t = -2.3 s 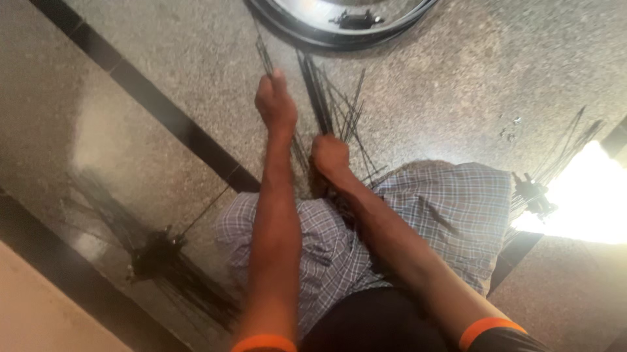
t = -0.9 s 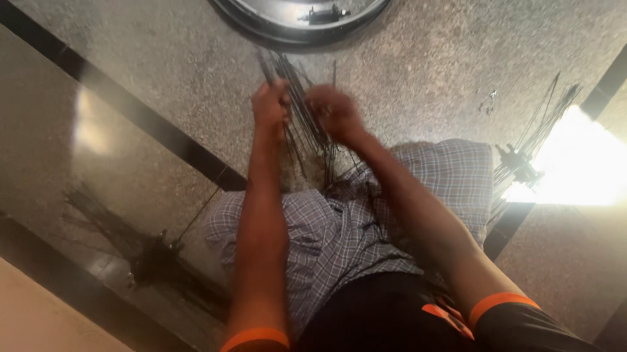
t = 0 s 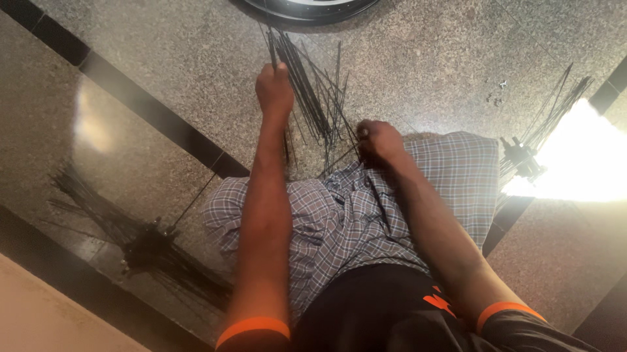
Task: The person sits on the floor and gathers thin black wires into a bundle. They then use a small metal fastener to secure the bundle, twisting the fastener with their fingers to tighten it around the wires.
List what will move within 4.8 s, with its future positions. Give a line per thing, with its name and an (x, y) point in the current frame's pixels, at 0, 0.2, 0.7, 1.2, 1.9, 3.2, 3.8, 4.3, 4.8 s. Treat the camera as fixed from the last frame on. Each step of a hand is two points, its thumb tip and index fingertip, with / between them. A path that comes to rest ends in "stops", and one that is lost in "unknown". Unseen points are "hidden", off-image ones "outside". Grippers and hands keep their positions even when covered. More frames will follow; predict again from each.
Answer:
large bundle of black wire spokes: (310, 98) (310, 98) (310, 98) (308, 86) stops
small bunch of black wire spokes: (278, 90) (278, 90) (279, 93) (279, 100) (274, 97) (324, 102) (326, 111) (326, 114) (312, 115)
left hand: (282, 66)/(283, 76) (283, 66)/(283, 75) (283, 78)/(279, 83) (275, 73)/(274, 78) (266, 67)/(267, 73) (328, 89)/(340, 91) (335, 98)/(344, 102) (336, 105)/(343, 107) (324, 94)/(330, 98)
right hand: (363, 142)/(360, 133) (357, 129)/(358, 133) (354, 83)/(354, 81) (330, 69)/(349, 56) (305, 77)/(304, 92) (354, 70)/(348, 69) (347, 66)/(344, 70) (351, 60)/(350, 69) (446, 26)/(446, 27)

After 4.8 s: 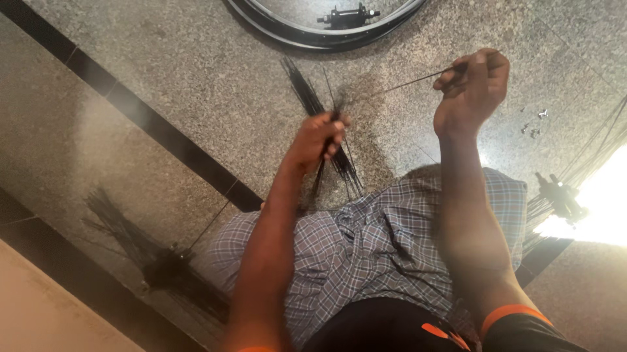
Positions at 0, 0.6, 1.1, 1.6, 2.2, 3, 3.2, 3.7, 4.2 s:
small bunch of black wire spokes: (327, 145) (283, 115) (255, 100) (257, 96) (251, 100) hidden hidden hidden hidden
left hand: (340, 124)/(347, 126) (274, 88)/(288, 93) (261, 100)/(271, 97) (269, 102)/(269, 92) (257, 99)/(259, 92) (344, 142)/(346, 132) (335, 135)/(340, 131) (292, 108)/(286, 96) (288, 116)/(276, 95)
right hand: (478, 54)/(479, 55) (323, 154)/(322, 145) (348, 125)/(352, 119) (320, 140)/(320, 118) (315, 131)/(309, 122) (345, 144)/(338, 129) (344, 135)/(337, 125) (348, 119)/(345, 115) (334, 125)/(327, 114)

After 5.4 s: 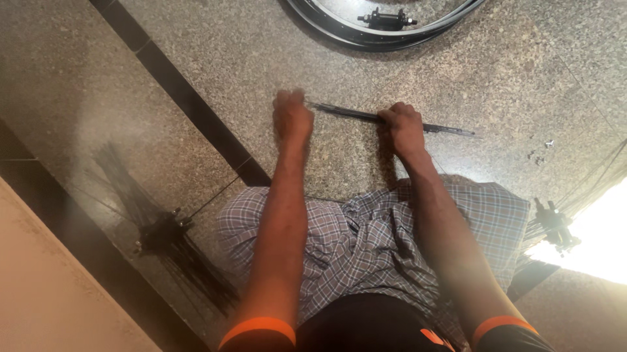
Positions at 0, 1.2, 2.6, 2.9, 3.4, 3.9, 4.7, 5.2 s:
large bundle of black wire spokes: (382, 118) (399, 120) (397, 112) (395, 124) (387, 121) (383, 121) (379, 130) (377, 130)
left hand: (301, 105)/(299, 93) (373, 102)/(375, 94) (381, 112)/(370, 84) (371, 118)/(361, 114) (378, 146)/(377, 136) (373, 144)/(373, 132) (371, 148)/(367, 128) (360, 144)/(367, 129)
right hand: (382, 123)/(379, 114) (399, 103)/(394, 103) (375, 143)/(375, 139) (379, 141)/(384, 132) (377, 131)/(379, 124) (384, 131)/(383, 126) (381, 127)/(392, 108) (419, 88)/(431, 69)

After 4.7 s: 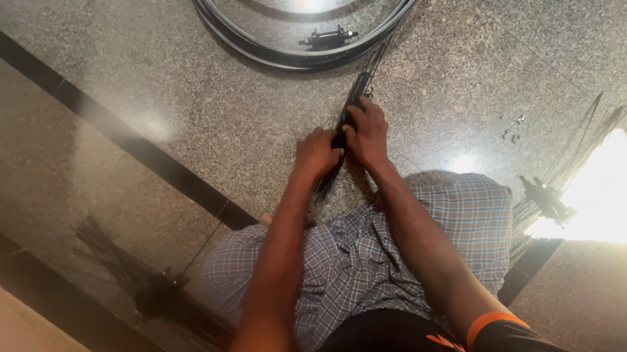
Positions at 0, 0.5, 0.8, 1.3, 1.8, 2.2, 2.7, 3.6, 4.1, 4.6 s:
left hand: (341, 151)/(333, 133) (333, 149)/(336, 133) (332, 150)/(338, 131) (332, 151)/(337, 130) (338, 155)/(340, 129) (336, 156)/(339, 132) (347, 153)/(342, 128) (349, 151)/(346, 151) stops
right hand: (347, 128)/(352, 108) (377, 83)/(383, 62) (387, 77)/(387, 57) (399, 65)/(389, 52) (406, 103)/(408, 87) (393, 95)/(386, 86) (409, 91)/(408, 92) (403, 104)/(402, 98) (394, 101)/(401, 101) (397, 96)/(397, 96)

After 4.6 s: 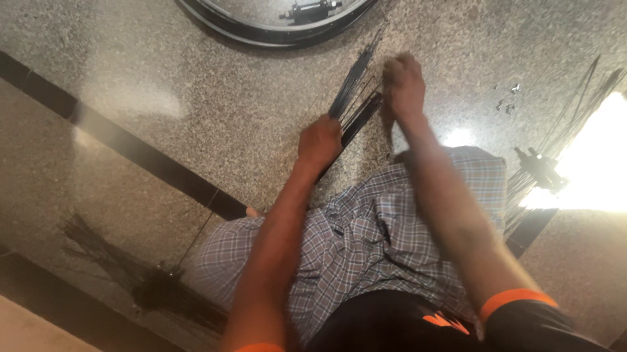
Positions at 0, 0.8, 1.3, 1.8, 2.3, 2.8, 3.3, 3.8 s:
large bundle of black wire spokes: (343, 119) (339, 120) (338, 133) (341, 129) (351, 119) (355, 110) (349, 113) (364, 105)
black metal wheel hub: (311, 13) (311, 13) (311, 13) (311, 13) (311, 13) (311, 13) (300, 8) (294, 117)
left hand: (336, 129)/(335, 131) (320, 108)/(317, 105) (311, 113)/(313, 108) (337, 134)/(326, 124) (343, 135)/(345, 124) (324, 58)/(322, 47) (299, 11)/(295, 6) (305, 120)/(298, 114)
right hand: (386, 73)/(386, 72) (395, 87)/(387, 81) (365, 150)/(363, 146) (359, 142)/(365, 139) (357, 119)/(357, 118) (357, 102)/(362, 95) (328, 127)/(331, 123) (344, 119)/(344, 110)

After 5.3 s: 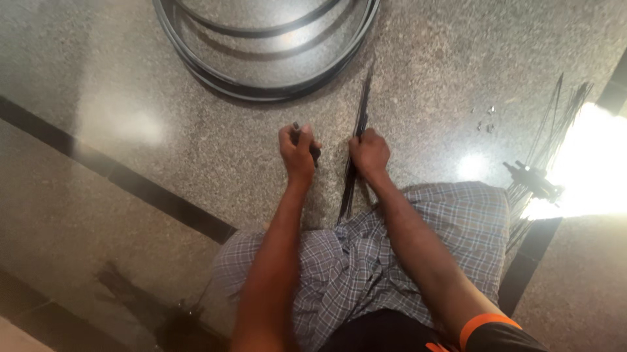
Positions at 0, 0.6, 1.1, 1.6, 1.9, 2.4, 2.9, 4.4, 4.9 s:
black metal wheel hub: (304, 143) (298, 143) (303, 139) (300, 139) (300, 132) (311, 155) (344, 171) (340, 166) (317, 121)
handful of hooked black spokes: hidden (375, 132) (403, 126) (396, 108) (400, 111) (402, 132) (442, 173) (476, 150) (451, 114)
left hand: (305, 128)/(300, 127) (301, 128)/(297, 127) (307, 126)/(306, 127) (300, 124)/(297, 124) (306, 120)/(305, 119) (309, 136)/(313, 136) (341, 151)/(348, 158) (354, 159)/(344, 151) (333, 118)/(330, 101)
right hand: (354, 139)/(363, 142) (371, 123)/(369, 128) (402, 119)/(397, 114) (379, 126)/(375, 124) (384, 132)/(377, 134) (381, 155)/(379, 145) (407, 190)/(399, 185) (433, 161)/(417, 152) (396, 120)/(382, 115)

